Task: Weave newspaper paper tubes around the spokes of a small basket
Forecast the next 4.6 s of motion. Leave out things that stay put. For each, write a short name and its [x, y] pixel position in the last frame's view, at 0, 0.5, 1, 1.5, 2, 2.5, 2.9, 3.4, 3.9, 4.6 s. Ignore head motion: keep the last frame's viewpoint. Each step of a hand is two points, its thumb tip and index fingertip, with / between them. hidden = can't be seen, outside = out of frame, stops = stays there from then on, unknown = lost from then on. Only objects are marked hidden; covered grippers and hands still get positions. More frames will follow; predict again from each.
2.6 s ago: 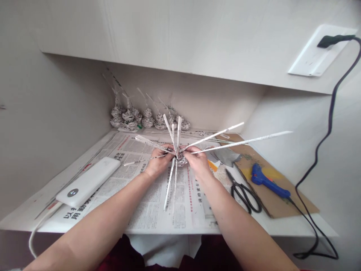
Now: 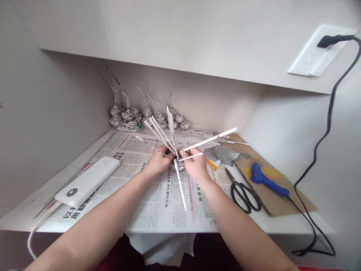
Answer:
left hand: [178, 154]/[177, 155] [180, 156]/[178, 154] [174, 153]/[175, 152] [175, 148]/[173, 149] [175, 152]/[176, 151] [180, 152]/[177, 151] [180, 152]/[176, 152] stops
right hand: [180, 151]/[179, 152] [179, 151]/[180, 153] [175, 156]/[178, 157] [178, 157]/[177, 156] [176, 154]/[177, 154] [181, 151]/[184, 152] [181, 150]/[183, 152] [182, 147]/[184, 151] [184, 147]/[183, 149] [179, 157]/[179, 151]

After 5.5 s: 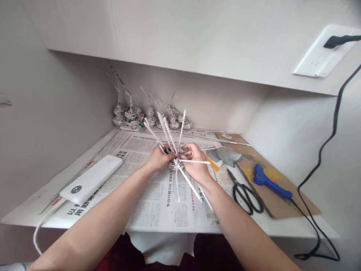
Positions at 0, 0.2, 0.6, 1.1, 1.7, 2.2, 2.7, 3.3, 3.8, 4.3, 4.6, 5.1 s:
right hand: [184, 157]/[182, 150] [187, 158]/[182, 155] [184, 154]/[182, 152] [183, 151]/[183, 154] [182, 150]/[184, 154] [178, 155]/[179, 156] [180, 157]/[179, 157] [182, 153]/[184, 156] [181, 153]/[183, 154] [182, 154]/[183, 155] [180, 153]/[181, 154] [180, 158]/[181, 158]

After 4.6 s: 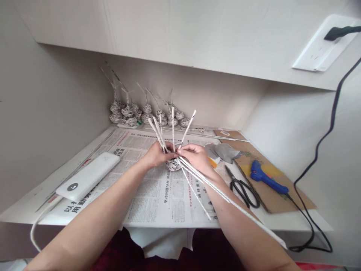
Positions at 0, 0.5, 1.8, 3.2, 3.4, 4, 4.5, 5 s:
small woven newspaper basket with paper tube spokes: [174, 162] [173, 161] [173, 161] [173, 161] [174, 161] [172, 157] stops
left hand: [179, 156]/[177, 153] [177, 152]/[174, 154] [178, 152]/[173, 151] [177, 154]/[176, 152] [177, 153]/[176, 151] [175, 149]/[173, 148] [171, 149]/[172, 149] [168, 147]/[169, 146]
right hand: [177, 150]/[179, 151] [177, 155]/[179, 155] [177, 159]/[178, 157] [179, 155]/[180, 160] [181, 154]/[181, 158] [178, 148]/[181, 149] [177, 149]/[177, 152] [176, 152]/[176, 151]

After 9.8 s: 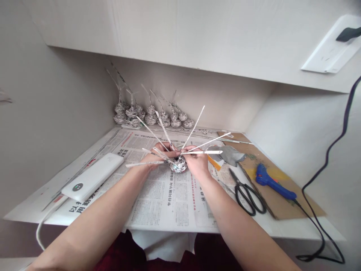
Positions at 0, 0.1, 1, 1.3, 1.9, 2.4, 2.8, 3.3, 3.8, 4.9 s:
right hand: [182, 150]/[182, 151] [182, 150]/[182, 151] [181, 152]/[185, 147] [180, 151]/[181, 147] [182, 153]/[182, 154] [187, 152]/[184, 152] [186, 153]/[183, 152] [184, 154]/[180, 149] [189, 149]/[187, 150] [186, 149]/[188, 151]

